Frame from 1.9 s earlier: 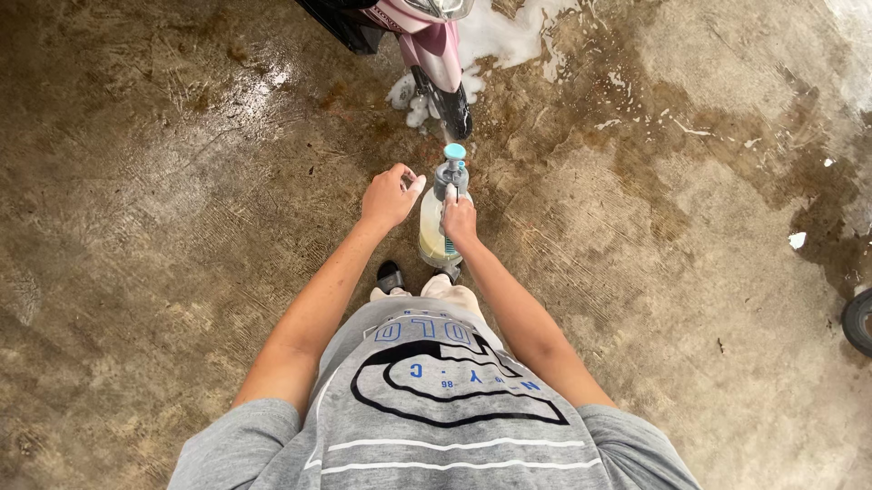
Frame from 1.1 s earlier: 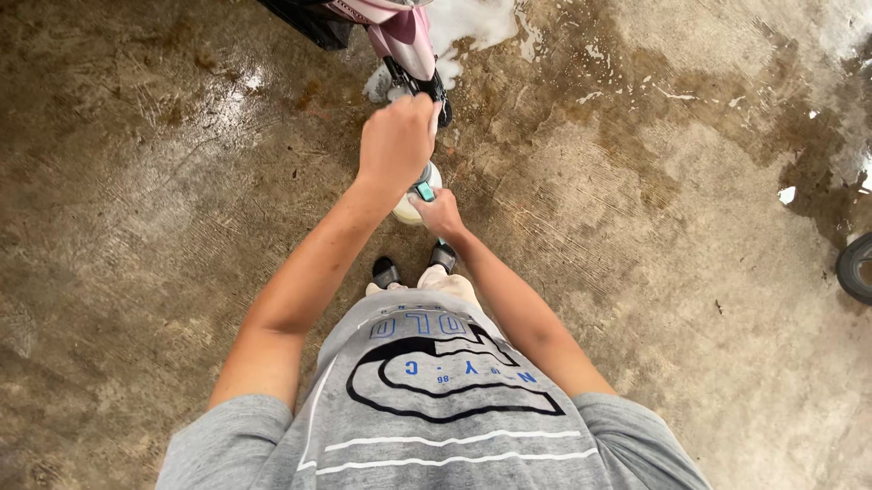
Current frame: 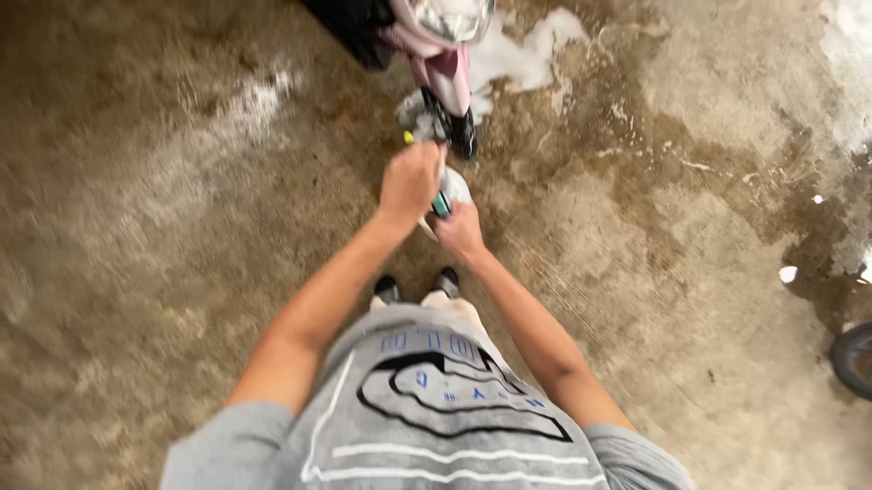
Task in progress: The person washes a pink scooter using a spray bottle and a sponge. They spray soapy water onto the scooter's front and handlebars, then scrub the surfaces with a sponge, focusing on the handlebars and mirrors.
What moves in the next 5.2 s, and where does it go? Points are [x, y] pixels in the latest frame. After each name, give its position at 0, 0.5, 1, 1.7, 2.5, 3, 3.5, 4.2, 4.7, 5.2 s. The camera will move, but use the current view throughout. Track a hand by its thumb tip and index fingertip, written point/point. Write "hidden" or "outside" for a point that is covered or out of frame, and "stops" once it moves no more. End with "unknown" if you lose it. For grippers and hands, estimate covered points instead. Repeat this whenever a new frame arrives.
pump spray bottle with turquoise cap: [444, 193] [433, 207] [416, 198] [440, 217] [443, 228] [460, 235] [530, 226] [567, 214] [574, 214] [572, 208]
left hand: [446, 151]/[432, 158] [407, 181]/[393, 175] [400, 197]/[387, 191] [418, 204]/[409, 196] [443, 208]/[430, 202] [462, 207]/[449, 202] [535, 194]/[519, 194] [565, 188]/[549, 190] [573, 189]/[557, 189] [604, 176]/[582, 177]
right hand: [428, 216]/[439, 211] [450, 186]/[439, 203] [433, 186]/[419, 196] [457, 201]/[444, 214] [456, 216]/[445, 228] [473, 219]/[463, 236] [543, 211]/[533, 224] [575, 196]/[569, 211] stops

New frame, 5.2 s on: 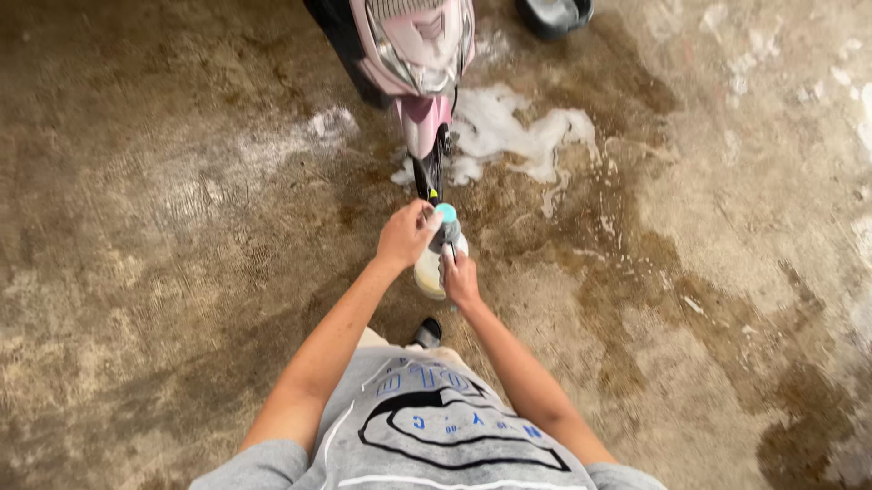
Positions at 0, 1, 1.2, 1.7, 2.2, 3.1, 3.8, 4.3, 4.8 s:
pump spray bottle with turquoise cap: [439, 255] [427, 168] [424, 155] [465, 147] [510, 152] [534, 169] [518, 147] [517, 147] [494, 165]
left hand: [441, 215]/[429, 214] [431, 93]/[423, 97] [429, 86]/[422, 91] [452, 109]/[443, 115] [489, 119]/[480, 130] [500, 116]/[491, 126] [514, 107]/[502, 120] [516, 100]/[509, 113] [495, 131]/[488, 134]
right hand: [445, 247]/[442, 260] [423, 187]/[430, 194] [414, 161]/[432, 178] [478, 128]/[473, 151] [516, 136]/[516, 157] [534, 155]/[533, 170] [526, 131]/[520, 154] [518, 143]/[517, 162] [490, 178]/[491, 189]

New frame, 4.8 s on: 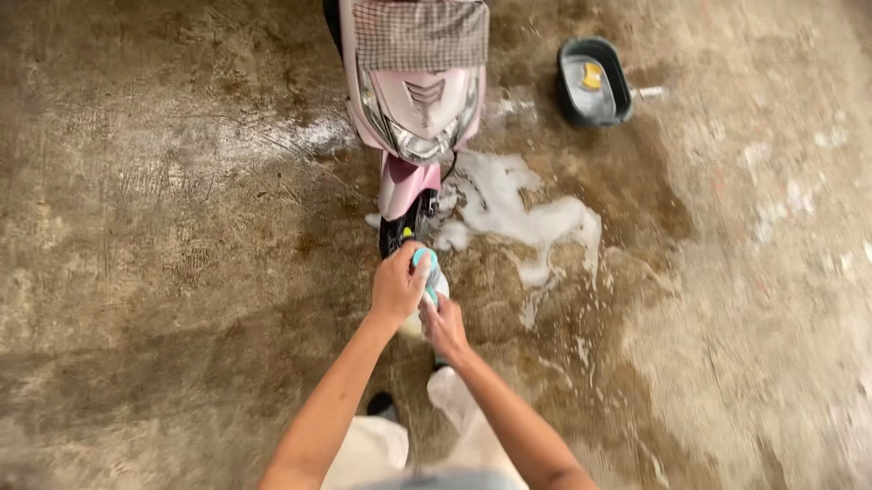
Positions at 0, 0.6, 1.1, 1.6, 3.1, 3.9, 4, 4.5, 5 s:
pump spray bottle with turquoise cap: [426, 289] [416, 286] [430, 291] [422, 296] [422, 278] [418, 279] [420, 278] [433, 270] [434, 273]
left hand: [429, 256]/[425, 253] [428, 256]/[420, 258] [450, 257]/[442, 256] [437, 260]/[432, 260] [409, 277]/[406, 280] [407, 275]/[404, 277] [408, 275]/[406, 277] [417, 271]/[414, 273] [422, 272]/[418, 273]
right hand: [422, 298]/[422, 309] [417, 280]/[416, 290] [425, 284]/[426, 287] [417, 283]/[422, 288] [435, 274]/[428, 283] [430, 275]/[423, 284] [431, 275]/[423, 282] [440, 272]/[430, 274] [441, 268]/[433, 273]

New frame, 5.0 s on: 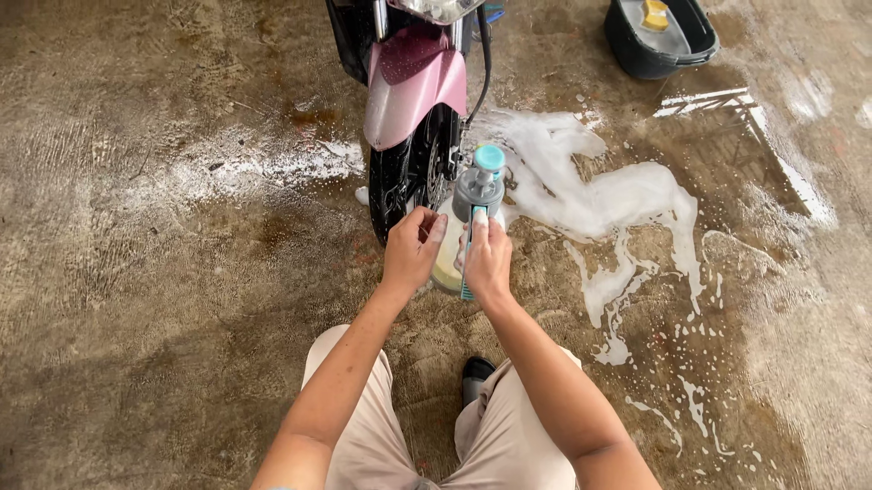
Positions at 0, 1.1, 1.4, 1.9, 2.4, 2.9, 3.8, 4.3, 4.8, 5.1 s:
pump spray bottle with turquoise cap: [467, 225] [482, 211] [519, 149] outside hidden hidden hidden outside outside outside
left hand: [444, 218]/[438, 226] [443, 203]/[441, 212] [469, 112]/[462, 139] outside unknown
right hand: [483, 211]/[465, 227] [486, 233]/[473, 240] [523, 201]/[506, 210] outside unknown

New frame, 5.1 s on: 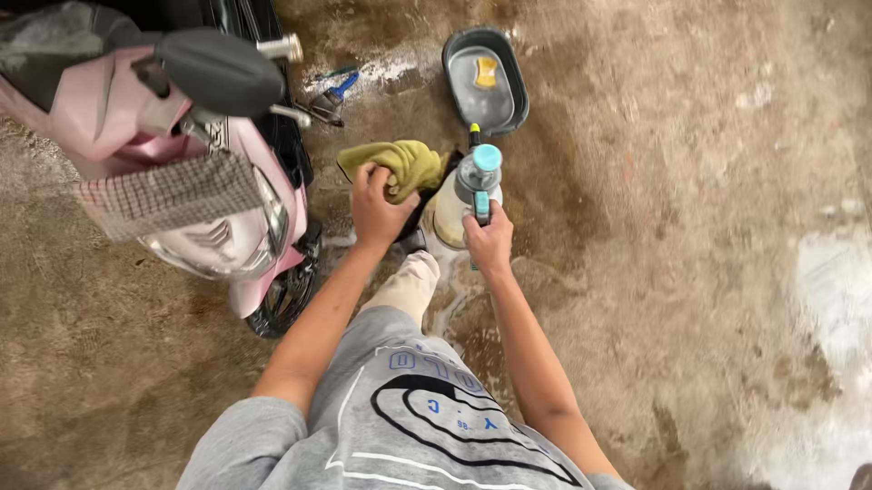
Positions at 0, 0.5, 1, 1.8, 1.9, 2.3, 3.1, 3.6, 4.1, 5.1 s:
pump spray bottle with turquoise cap: [467, 195] [480, 57] outside outside outside outside stops
yellow-green cloth with black edge: [396, 169] outside outside outside outside outside outside outside outside outside
left hand: [416, 195]/[393, 172] [454, 35]/[430, 4] outside outside outside outside outside outside outside outside
right hand: [469, 214]/[471, 209] [484, 55]/[488, 58] outside outside outside outside outside outside outside outside

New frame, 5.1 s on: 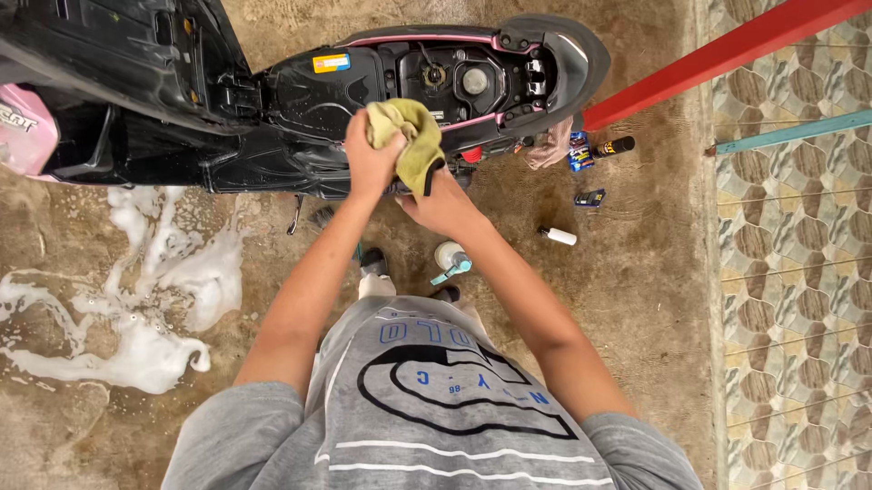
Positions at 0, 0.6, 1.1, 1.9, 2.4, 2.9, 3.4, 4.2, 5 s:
yellow-green cloth with black edge: [409, 139] [423, 121] [435, 52] [400, 79] [400, 79] [400, 79] [400, 79] [400, 79] hidden
yellow sponge: [323, 391] [323, 391] [323, 391] [323, 391] [323, 391] [323, 391] [323, 391] [323, 391] [328, 373]
left hand: [399, 136]/[381, 117] [406, 156]/[400, 137] [353, 180]/[356, 170] [419, 133]/[420, 126] [475, 169]/[472, 166] [456, 212]/[439, 191] [387, 337]/[371, 306] outside [310, 395]/[306, 392]
right hand: [400, 204]/[398, 164] [414, 120]/[424, 118] [442, 32]/[443, 28] [418, 166]/[447, 126] [493, 136]/[453, 134] [494, 222]/[469, 204] [485, 364]/[432, 350] [375, 455]/[369, 442] [325, 391]/[319, 384]

